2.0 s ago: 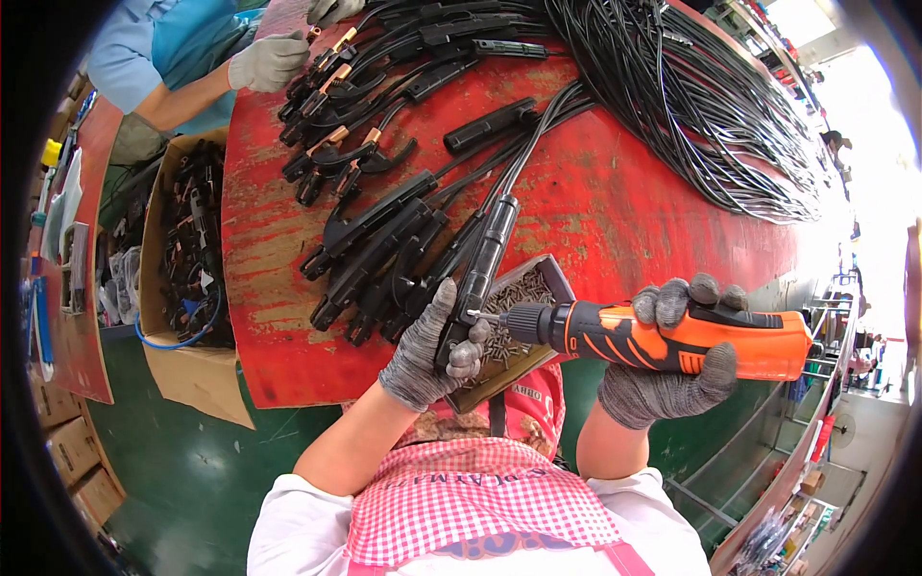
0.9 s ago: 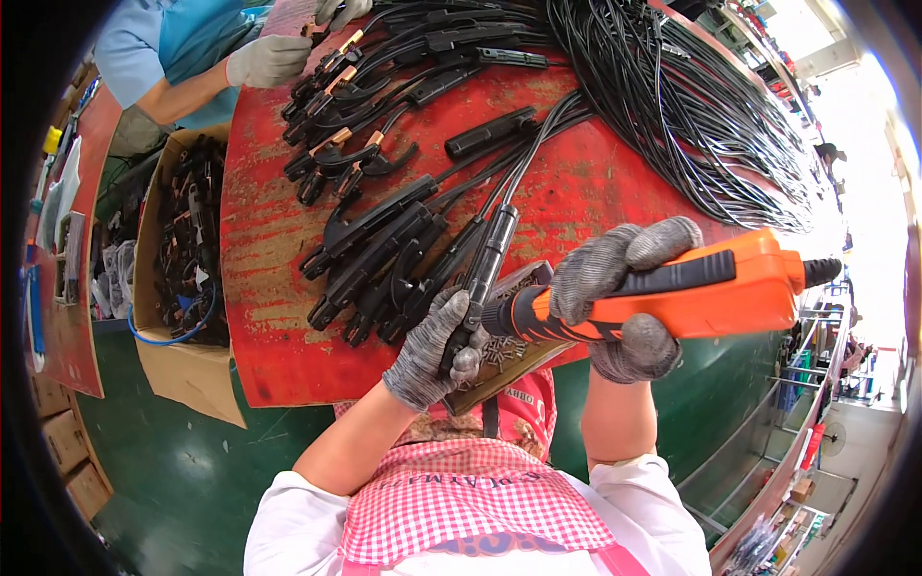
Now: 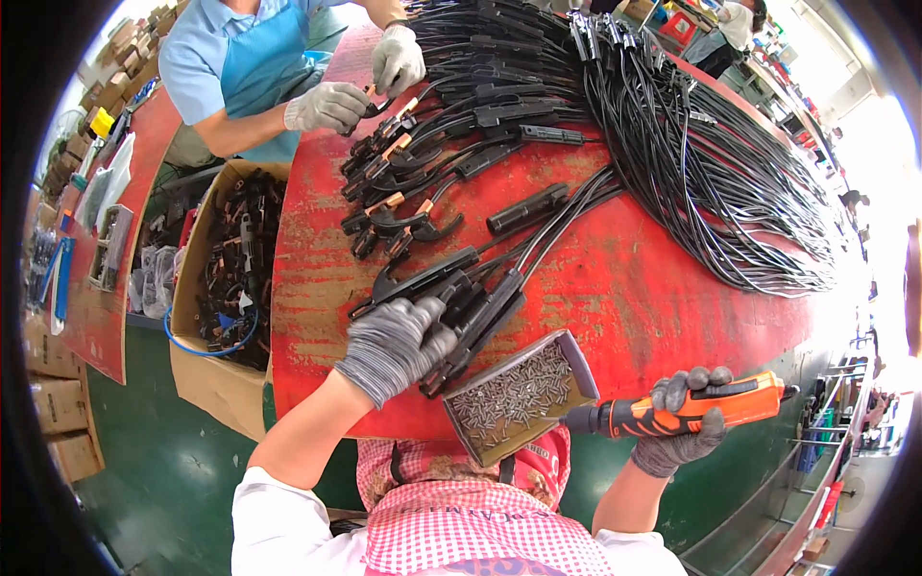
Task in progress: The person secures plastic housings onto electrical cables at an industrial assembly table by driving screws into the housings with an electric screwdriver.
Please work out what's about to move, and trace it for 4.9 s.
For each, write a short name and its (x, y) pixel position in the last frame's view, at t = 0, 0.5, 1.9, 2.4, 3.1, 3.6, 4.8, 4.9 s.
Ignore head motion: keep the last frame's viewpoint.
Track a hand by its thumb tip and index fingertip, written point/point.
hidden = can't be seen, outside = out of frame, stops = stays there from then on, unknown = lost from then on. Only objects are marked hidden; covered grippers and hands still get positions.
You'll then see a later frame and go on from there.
orange electric screwdriver: (684, 408) (678, 424) (642, 322) (633, 353) (651, 422) (663, 418) (679, 423) (674, 421)
black cable clamp with housing: (413, 228) (425, 211) (599, 271) (542, 278) (546, 288) (549, 290) (542, 299) (542, 298)
left hand: (443, 336)/(433, 307) (426, 219)/(414, 219) (589, 241)/(583, 257) (521, 255)/(553, 281) (520, 277)/(531, 292) (531, 292)/(529, 309) (516, 296)/(532, 310) (511, 289)/(530, 317)
right hand: (715, 414)/(720, 368) (696, 425)/(698, 385) (660, 312)/(629, 292) (650, 332)/(632, 318) (640, 425)/(657, 391) (658, 422)/(673, 386) (688, 424)/(702, 393) (685, 420)/(698, 391)

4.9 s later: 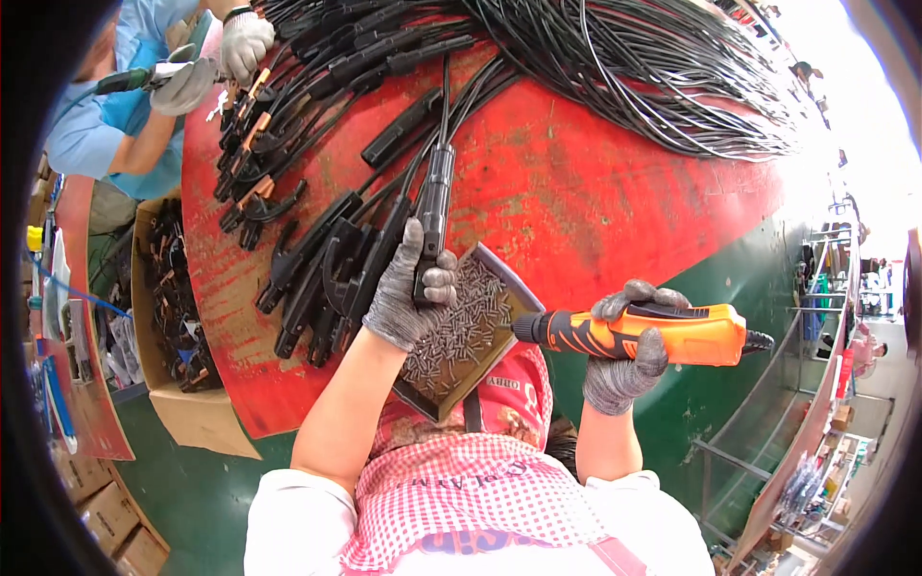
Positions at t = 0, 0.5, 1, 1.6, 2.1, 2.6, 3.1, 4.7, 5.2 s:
orange electric screwdriver: (637, 334) (615, 322) (618, 319) (621, 263) (606, 252) (603, 246) (604, 234) (588, 190) (577, 180)
left hand: (407, 223)/(439, 247) (408, 229)/(442, 257) (410, 227)/(446, 260) (412, 229)/(448, 257) (424, 231)/(448, 253) (431, 231)/(446, 251) (439, 235)/(448, 254) (425, 228)/(445, 250) (427, 231)/(448, 252)
right hand: (650, 332)/(663, 290) (618, 317)/(637, 275) (627, 320)/(643, 275) (673, 259)/(686, 206) (646, 242)/(651, 190) (632, 236)/(640, 181) (621, 223)/(636, 165) (585, 173)/(605, 127) (556, 163)/(579, 113)

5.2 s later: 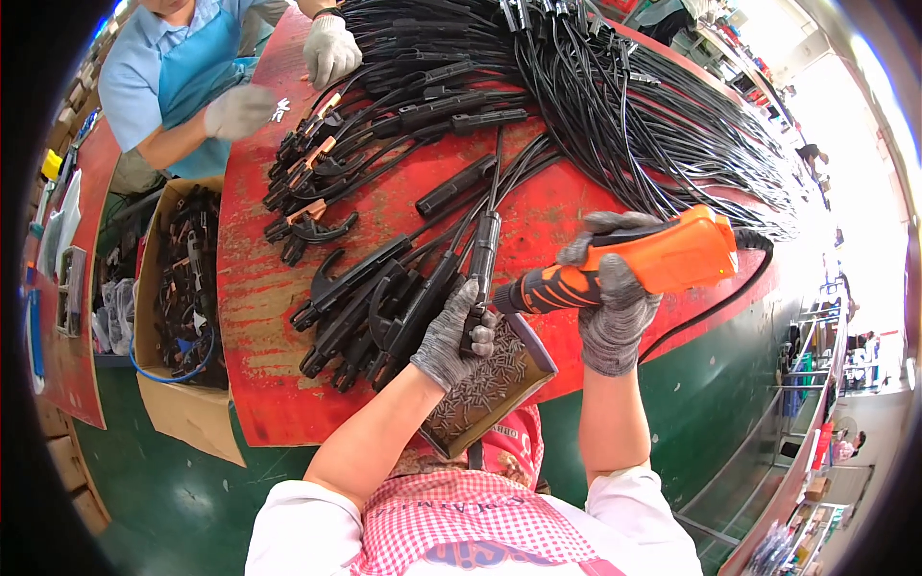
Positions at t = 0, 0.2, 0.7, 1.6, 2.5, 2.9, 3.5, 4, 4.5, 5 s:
orange electric screwdriver: (622, 268) (598, 232) (599, 238) (655, 364) (634, 382) (594, 352) (600, 356) (570, 342) (635, 396) (623, 391)
black cable clamp with housing: (478, 282) (483, 282) (484, 280) (418, 318) stops
black cable clamp with housing: (307, 230) (307, 230) (307, 230) (318, 218) (343, 166) (534, 339) (513, 336) (511, 311) (457, 320) (459, 325)
left hand: (468, 282)/(483, 303) (472, 283)/(486, 304) (477, 283)/(487, 302) (369, 242)/(351, 215) (344, 159)/(330, 178) (537, 378)/(525, 387) (493, 167)/(511, 182) (514, 301)/(529, 324) (426, 322)/(477, 329) (441, 333)/(455, 343)
right hand: (613, 255)/(630, 216) (553, 242)/(568, 189) (569, 251)/(578, 204) (682, 352)/(683, 327) (654, 373)/(651, 345) (610, 340)/(589, 309) (612, 361)/(585, 333) (573, 343)/(550, 315) (638, 398)/(643, 363) (630, 388)/(647, 356)

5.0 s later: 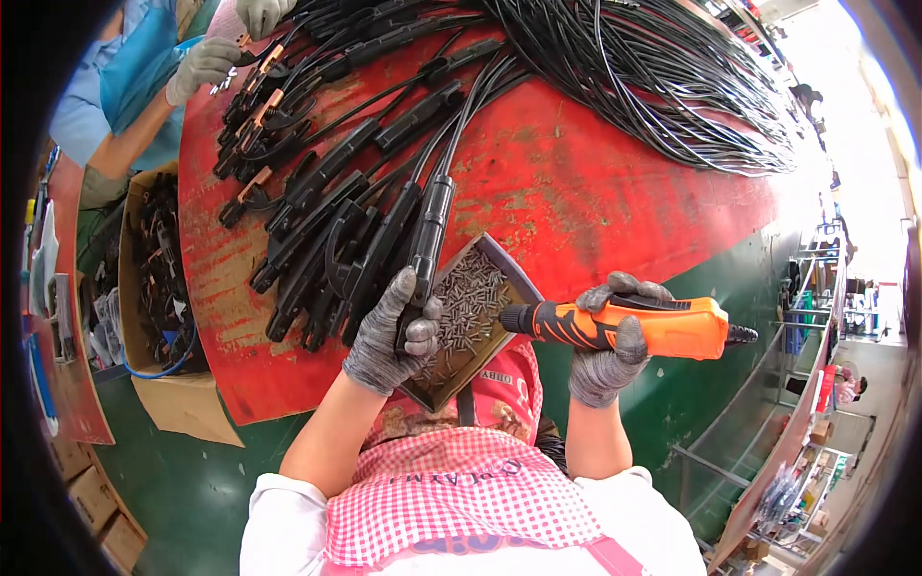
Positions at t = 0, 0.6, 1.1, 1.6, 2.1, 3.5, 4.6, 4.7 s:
orange electric screwdriver: (622, 325) (614, 319) (603, 310) (644, 312) hidden (587, 247) (642, 308) (636, 306)
black cable clamp with housing: (424, 262) (426, 260) (428, 262) (432, 262) (433, 259) (441, 267) (383, 260) (383, 260)
black cable clamp with housing: (248, 193) (248, 193) (248, 193) (248, 193) (248, 193) (248, 193) (232, 184) (225, 167)
left hand: (406, 273)/(423, 283) (405, 273)/(426, 278) (405, 271)/(433, 282) (399, 266)/(435, 278) (412, 271)/(433, 282) (424, 272)/(438, 292) (242, 213)/(235, 198) (230, 203)/(223, 186)
right hand: (630, 321)/(648, 283) (612, 315)/(633, 273) (603, 305)/(624, 265) (709, 326)/(721, 257) unknown

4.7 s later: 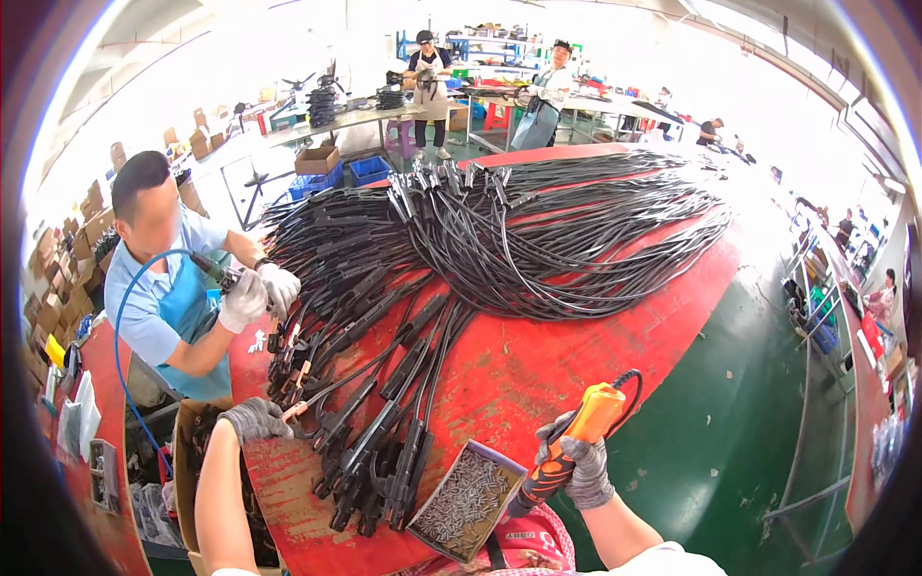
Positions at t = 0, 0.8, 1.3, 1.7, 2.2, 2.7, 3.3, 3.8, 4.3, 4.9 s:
orange electric screwdriver: (571, 444) (547, 469) (545, 467) (537, 466) (506, 472) (506, 476) (518, 469) (570, 457) (548, 459) (541, 459)
black cable clamp with housing: (285, 415) (490, 496) (475, 482) (471, 481) (451, 455) (452, 460) (462, 476) (423, 482) (440, 481) (446, 481)
left hand: (291, 438)/(281, 427) (493, 483)/(502, 484) (431, 333)/(451, 339) (451, 342)/(457, 348) (439, 449)/(470, 448) (433, 453)/(456, 455) (451, 493)/(489, 475) (404, 490)/(442, 487) (426, 499)/(438, 491) (422, 491)/(437, 486)
right hand: (565, 443)/(562, 424) (555, 463)/(530, 456) (553, 463)/(528, 456) (544, 466)/(518, 456) (509, 460)/(487, 456) (510, 464)/(487, 459) (516, 465)/(498, 459) (574, 455)/(578, 423) (539, 459)/(549, 429) (529, 461)/(541, 428)

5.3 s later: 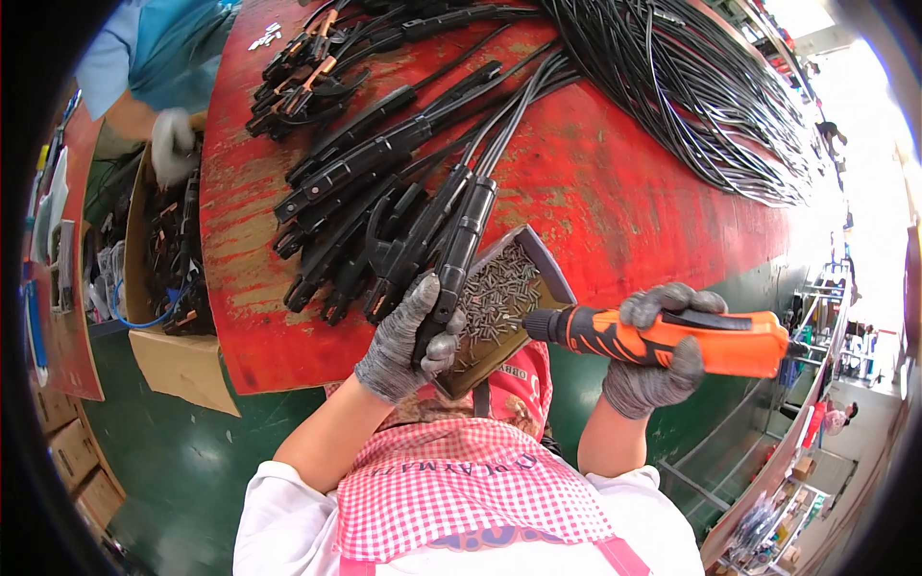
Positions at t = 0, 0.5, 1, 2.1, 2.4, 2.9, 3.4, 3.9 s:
orange electric screwdriver: (663, 338) (639, 319) (629, 321) (595, 311) (612, 310) (714, 337) (646, 332) (644, 328)
black cable clamp with housing: (455, 266) (462, 264) (464, 261) (469, 265) (473, 264) (421, 215) (375, 188) (375, 188)
black cable clamp with housing: hidden (308, 94) (308, 94) (308, 94) (308, 94) (308, 94) (314, 96) (310, 115)
left hand: (425, 279)/(455, 286) (423, 273)/(457, 298) (426, 272)/(456, 299) (440, 277)/(457, 294) (446, 277)/(468, 292) (409, 264)/(389, 207) (322, 122)/(295, 93) (319, 129)/(295, 120)
right hand: (689, 349)/(705, 291) (697, 335)/(716, 260) (687, 335)/(705, 258) (561, 380)/(581, 248) (581, 363)/(611, 254) (751, 350)/(760, 304) (635, 342)/(636, 306) (640, 331)/(639, 296)

